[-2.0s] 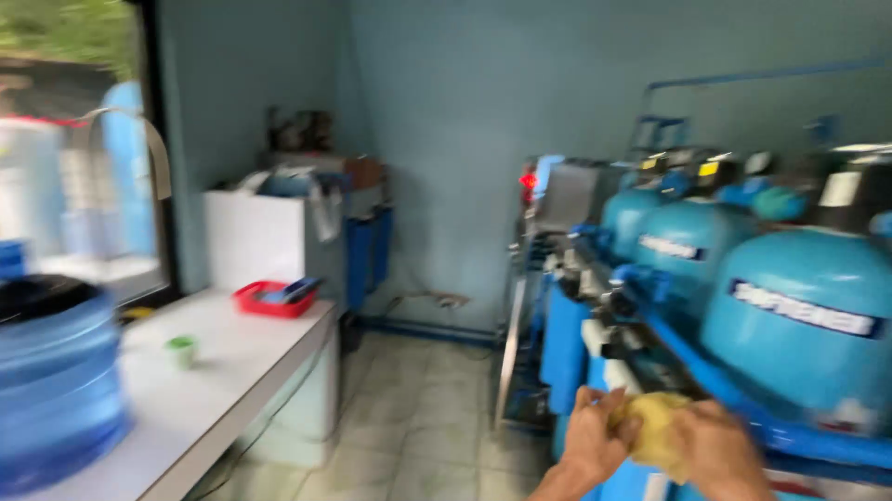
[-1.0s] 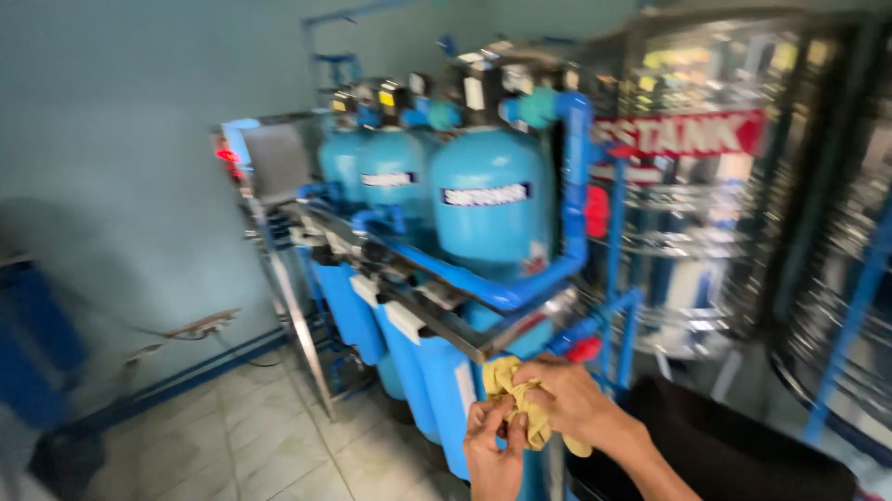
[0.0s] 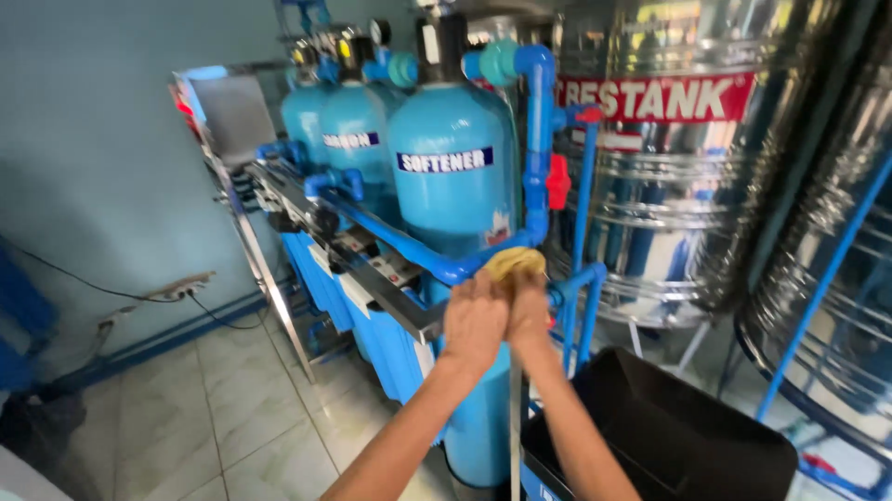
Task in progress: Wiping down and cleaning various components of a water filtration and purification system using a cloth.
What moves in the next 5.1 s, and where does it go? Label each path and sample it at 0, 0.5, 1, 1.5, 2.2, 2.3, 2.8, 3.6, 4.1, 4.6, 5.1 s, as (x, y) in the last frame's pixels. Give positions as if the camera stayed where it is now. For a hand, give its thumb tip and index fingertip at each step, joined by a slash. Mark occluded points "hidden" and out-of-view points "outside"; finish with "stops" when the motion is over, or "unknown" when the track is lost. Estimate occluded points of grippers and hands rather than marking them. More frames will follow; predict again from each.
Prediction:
yellow cleaning cloth: (514, 267) (525, 262) (425, 336) (459, 306) (383, 279) (385, 274) (408, 346) (580, 438) (527, 394) (525, 354) (525, 369)
left hand: (491, 305)/(490, 299) (517, 294)/(519, 288) (422, 384)/(432, 362) (437, 367)/(445, 347) (355, 321)/(351, 316) (356, 323)/(347, 305) (434, 401)/(421, 373) (569, 498)/(552, 461) (510, 417)/(508, 408) (516, 365)/(512, 356) (519, 387)/(516, 385)
right hand: (502, 287)/(509, 276) (522, 279)/(527, 272) (449, 356)/(438, 332) (459, 337)/(450, 308) (358, 292)/(363, 282) (355, 289)/(359, 276) (425, 370)/(407, 332) (570, 479)/(564, 439) (539, 375)/(524, 379) (526, 343)/(526, 338) (523, 341)/(513, 343)

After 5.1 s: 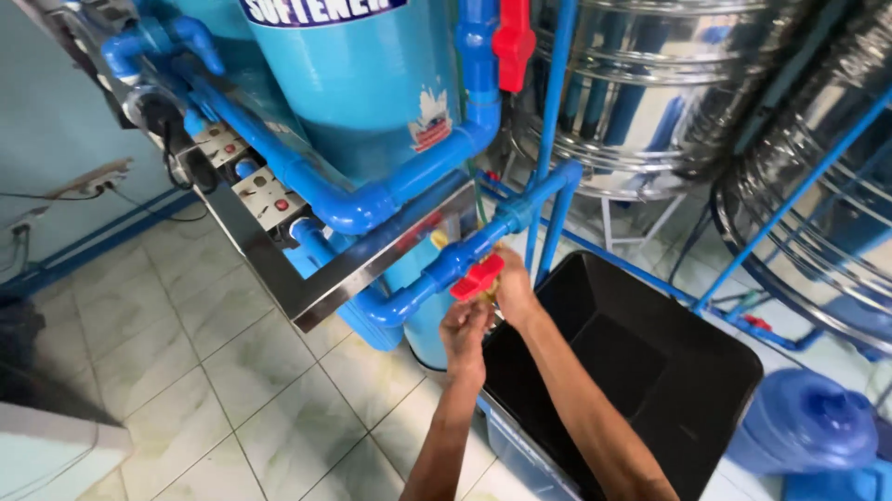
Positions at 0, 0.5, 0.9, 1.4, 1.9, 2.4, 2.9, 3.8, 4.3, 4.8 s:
yellow cleaning cloth: (488, 288) (480, 324) (433, 315) (473, 313) (444, 250) (452, 306) (493, 321) (459, 308) (545, 269) (446, 217)
left hand: (481, 306)/(478, 302) (438, 337)/(433, 316) (417, 310)/(427, 297) (466, 293)/(463, 285) (479, 261)/(465, 242) (451, 298)/(445, 283) (465, 316)/(462, 305) (445, 299)/(440, 291) (530, 323)/(518, 295) (494, 304)/(491, 279)
right hand: (487, 257)/(476, 259) (481, 314)/(472, 321) (439, 333)/(444, 326) (493, 343)/(489, 326) (487, 344)/(481, 330) (481, 335)/(482, 317) (500, 305)/(506, 286) (472, 281)/(469, 285) (553, 237)/(555, 212) (439, 226)/(449, 215)

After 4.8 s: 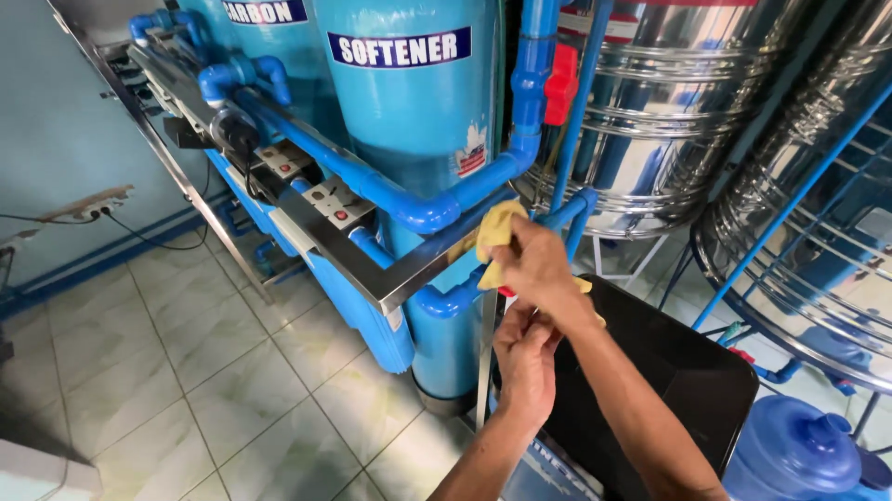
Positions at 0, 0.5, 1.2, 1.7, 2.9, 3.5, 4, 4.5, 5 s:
yellow cleaning cloth: (502, 239) (495, 244) (516, 232) (524, 282) (425, 306) (625, 339) (609, 292) (568, 248) (591, 210)
left hand: (548, 318)/(544, 296) (546, 325)/(539, 309) (570, 310)/(567, 286) (523, 347)/(514, 328) (437, 374)/(426, 357) (577, 411)/(556, 372) (570, 335)/(568, 326) (554, 282)/(546, 259) (563, 255)/(563, 241)
right hand: (496, 248)/(504, 238) (490, 251)/(499, 231) (529, 243)/(522, 229) (518, 238)/(522, 224) (423, 282)/(431, 271) (697, 340)/(658, 303) (630, 273)/(624, 263) (570, 278)/(570, 259) (594, 232)/(597, 210)

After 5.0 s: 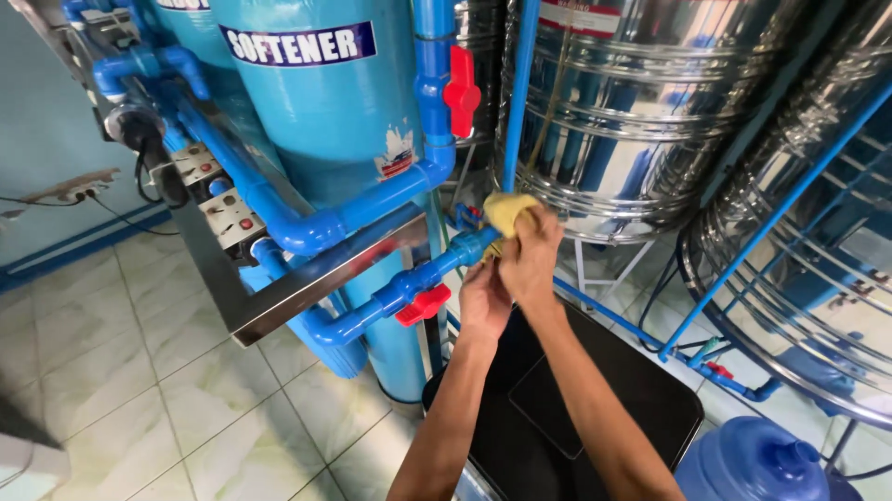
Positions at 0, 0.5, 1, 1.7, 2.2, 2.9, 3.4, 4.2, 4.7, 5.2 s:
yellow cleaning cloth: (507, 216) (504, 221) (531, 242) (530, 306) (549, 345) (493, 306) (584, 312) (565, 466) (582, 475) (622, 444)
left hand: (489, 261)/(491, 246) (497, 263)/(497, 237) (506, 285)/(487, 258) (521, 319)/(519, 313) (507, 389)/(496, 356) (507, 388)/(496, 358) (504, 387)/(494, 358) (525, 492)/(532, 457) (523, 500)/(527, 466) (524, 498)/(529, 465)
right hand: (510, 240)/(513, 216) (513, 245)/(512, 223) (551, 242)/(543, 229) (540, 285)/(537, 285) (538, 382)/(543, 357) (500, 321)/(492, 311) (593, 331)/(589, 320) outside/(571, 484) outside/(576, 495) (623, 463)/(623, 454)

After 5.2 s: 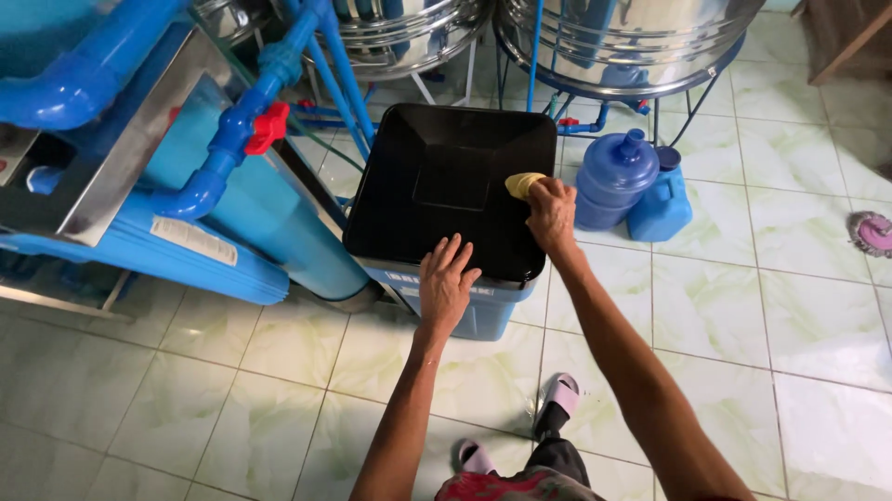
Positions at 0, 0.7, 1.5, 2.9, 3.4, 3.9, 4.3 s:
yellow cleaning cloth: (524, 185) (547, 297) hidden hidden (498, 296) (458, 299) (432, 278)
left hand: (477, 270)/(467, 245) (572, 219)/(573, 207) (567, 230)/(559, 228) (489, 263)/(478, 268) (458, 315)/(425, 309) (450, 303)/(450, 286) (459, 257)/(446, 256)
right hand: (531, 199)/(528, 192) (556, 238)/(556, 225) (547, 249)/(546, 255) unknown

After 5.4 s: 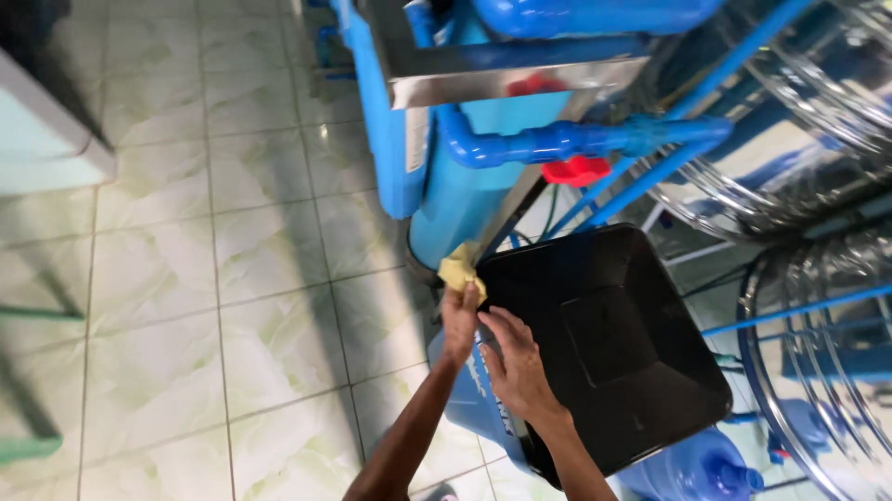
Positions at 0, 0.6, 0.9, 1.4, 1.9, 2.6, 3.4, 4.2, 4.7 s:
yellow cleaning cloth: (461, 273) (699, 360) (822, 373) (816, 353) (813, 401) (741, 300) (713, 267) (652, 354) (629, 328)
left hand: (470, 284)/(473, 278) (714, 377)/(717, 345) (750, 335)/(742, 307) (872, 321)/(848, 311) outside/(885, 297) (775, 236)/(782, 228) (734, 162)/(766, 143) (555, 325)/(547, 312) (548, 310)/(537, 303)
right hand: (485, 349)/(487, 314) (733, 355)/(708, 337) outside/(850, 351) (799, 364)/(802, 324) (864, 317)/(852, 306) (778, 279)/(773, 274) (780, 258)/(774, 251) (735, 341)/(734, 317) (666, 376)/(667, 347)

